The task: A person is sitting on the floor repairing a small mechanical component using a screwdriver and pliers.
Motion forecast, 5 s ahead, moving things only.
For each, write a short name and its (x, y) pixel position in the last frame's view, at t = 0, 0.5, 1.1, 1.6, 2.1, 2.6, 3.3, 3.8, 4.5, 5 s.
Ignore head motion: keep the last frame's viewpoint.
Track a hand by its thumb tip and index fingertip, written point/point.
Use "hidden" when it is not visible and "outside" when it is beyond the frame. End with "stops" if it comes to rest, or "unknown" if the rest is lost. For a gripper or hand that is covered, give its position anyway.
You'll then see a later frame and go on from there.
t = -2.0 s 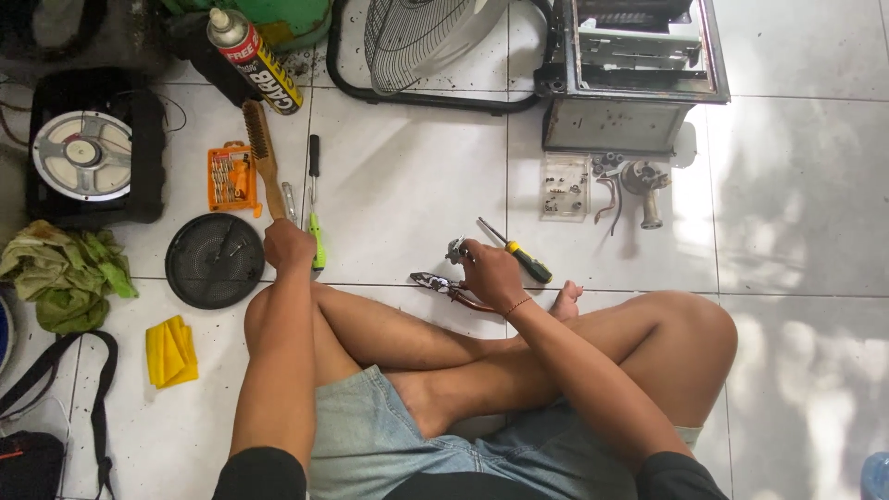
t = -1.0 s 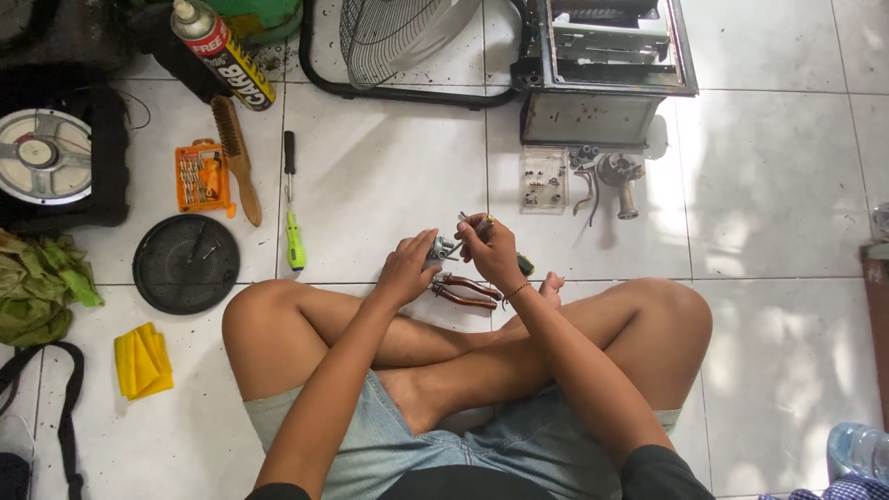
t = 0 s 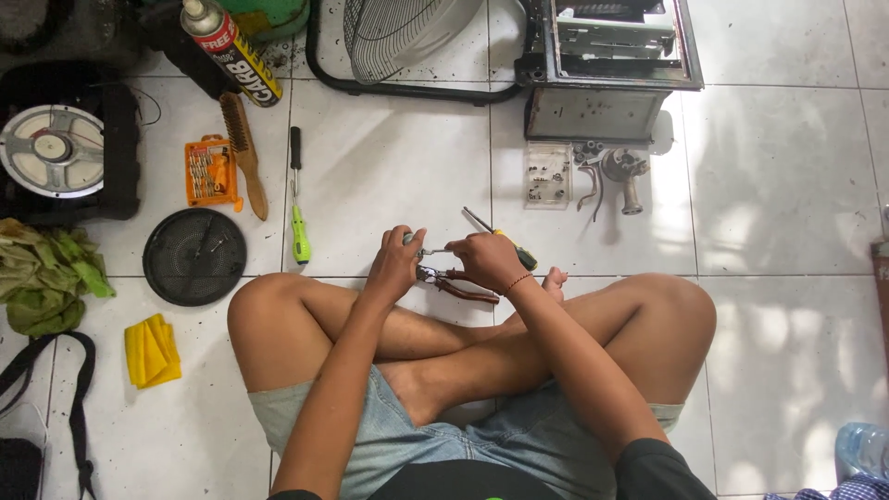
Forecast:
small grey metal valve body: (413, 243) (413, 244) (413, 248) (403, 241) (345, 216) (365, 223) (363, 219) (387, 235) stops
thin clear-handled screwdriver: (443, 250) (443, 250) (441, 248) (456, 245) (419, 245) stops
left hand: (413, 260)/(423, 233) (414, 259)/(425, 234) (412, 261)/(418, 232) (411, 254)/(407, 226) (337, 217)/(338, 198) (355, 223)/(355, 207) (358, 218)/(354, 209) (395, 254)/(387, 225) (397, 250)/(383, 227) (401, 247)/(379, 220)
right hand: (462, 253)/(449, 249) (463, 254)/(450, 251) (460, 251)/(447, 247) (472, 256)/(469, 248) (371, 283)/(352, 262) (377, 295)/(366, 290) (389, 279)/(387, 277) (481, 188)/(476, 189) (558, 186)/(549, 182) (503, 191)/(496, 187)

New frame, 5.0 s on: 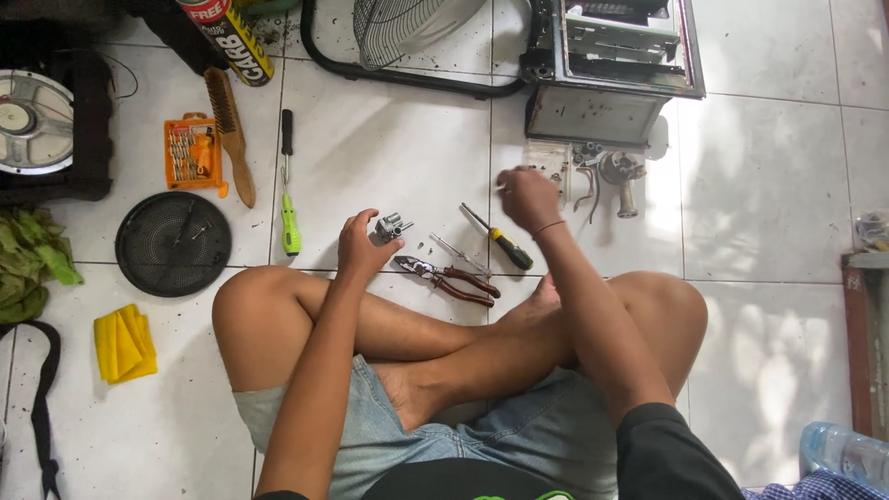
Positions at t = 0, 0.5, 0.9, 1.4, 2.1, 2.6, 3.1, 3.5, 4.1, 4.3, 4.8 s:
left hand: (399, 244)/(377, 215) (415, 259)/(418, 256) (415, 258)/(415, 258) (419, 240)/(419, 240) (425, 244)/(428, 242) stops
right hand: (504, 191)/(497, 187) (446, 255)/(439, 257) (452, 247)/(456, 248) (449, 254)/(439, 246) (436, 244)/(432, 238) (440, 247)/(436, 239) (439, 248)/(433, 241) (442, 248)/(433, 245) (582, 175)/(576, 170) (575, 193)/(567, 187) (570, 194)/(563, 188)

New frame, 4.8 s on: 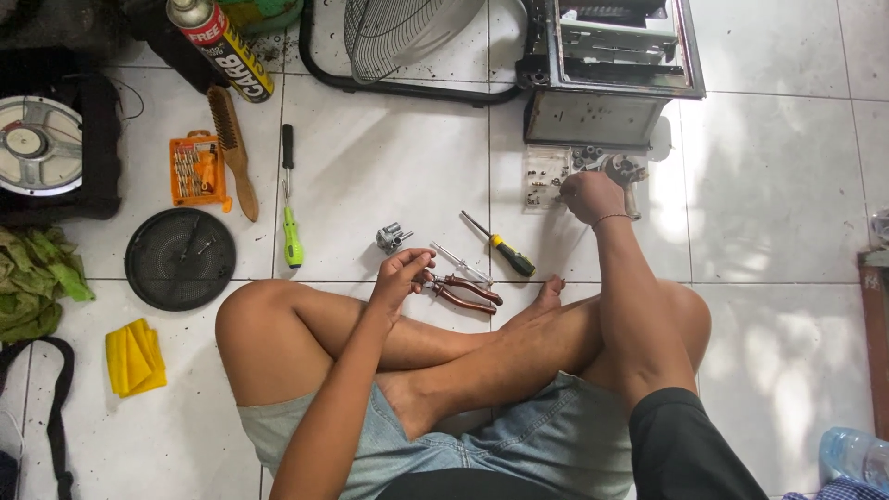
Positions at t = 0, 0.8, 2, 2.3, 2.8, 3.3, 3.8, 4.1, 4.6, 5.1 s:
small grey metal valve body: (392, 237) (392, 237) (416, 252) (419, 246) (419, 246) (404, 243) (397, 249) stops
thin clear-handled screwdriver: (458, 262) (458, 262) hidden hidden hidden (445, 257) (445, 256) (438, 250) (436, 259) (439, 261)
left hand: (427, 254)/(432, 254) (396, 240)/(395, 235) (426, 266)/(420, 234) (424, 264)/(422, 230) (416, 250)/(420, 230) (395, 243)/(407, 228) (403, 246)/(398, 232) (403, 243)/(394, 234) stops
right hand: (569, 199)/(562, 193) (577, 193)/(569, 187) (449, 263)/(433, 250) (443, 260)/(436, 249) (447, 253)/(441, 246) (458, 275)/(463, 271) (467, 262)/(462, 251) (459, 253)/(450, 244) (443, 258)/(436, 257) (439, 260)/(439, 265)

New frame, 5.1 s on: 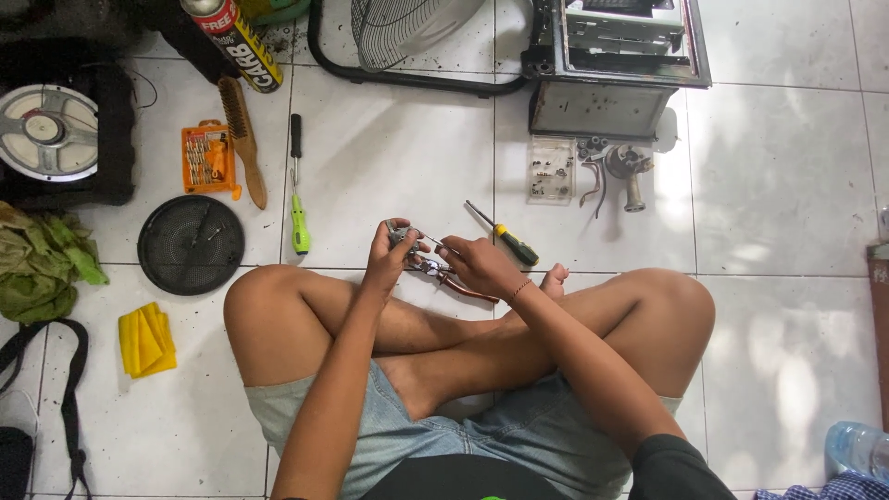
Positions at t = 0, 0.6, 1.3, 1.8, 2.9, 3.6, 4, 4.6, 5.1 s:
small grey metal valve body: (404, 240) (406, 240) (414, 246) (417, 249) (424, 262) (426, 266) (422, 261) stops
thin clear-handled screwdriver: (443, 246) (441, 248) (443, 249) (442, 255) (444, 269) (442, 272) (441, 268) stops
left hand: (412, 230)/(405, 222) (420, 237)/(409, 224) (425, 248)/(419, 235) (423, 251)/(418, 241) (437, 272)/(423, 257) (433, 275)/(419, 257) (433, 268)/(415, 255) (431, 265)/(419, 249) (436, 262)/(419, 244)
right hand: (446, 252)/(446, 257) (444, 249)/(454, 267) (450, 255)/(433, 245) (449, 258)/(435, 262) (458, 271)/(456, 277) (450, 274)/(452, 274) (448, 271)/(441, 261) (449, 274)/(455, 268) (453, 263)/(444, 271)

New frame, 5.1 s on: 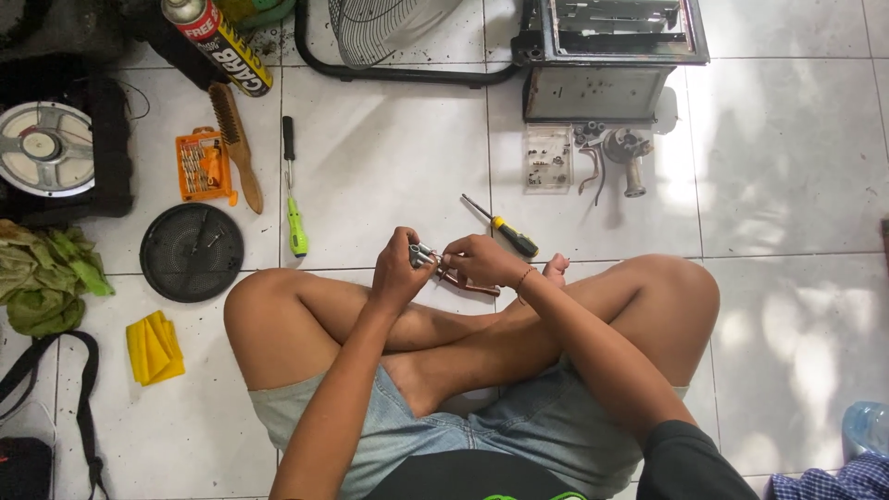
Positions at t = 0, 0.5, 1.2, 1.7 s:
small grey metal valve body: (420, 256) (421, 257) (429, 256) (391, 238)
left hand: (433, 260)/(415, 243) (425, 261)/(416, 247) (438, 255)/(424, 248) (399, 231)/(391, 233)
right hand: (451, 261)/(442, 268) (451, 268)/(446, 275) (441, 287)/(447, 290) (476, 252)/(474, 250)

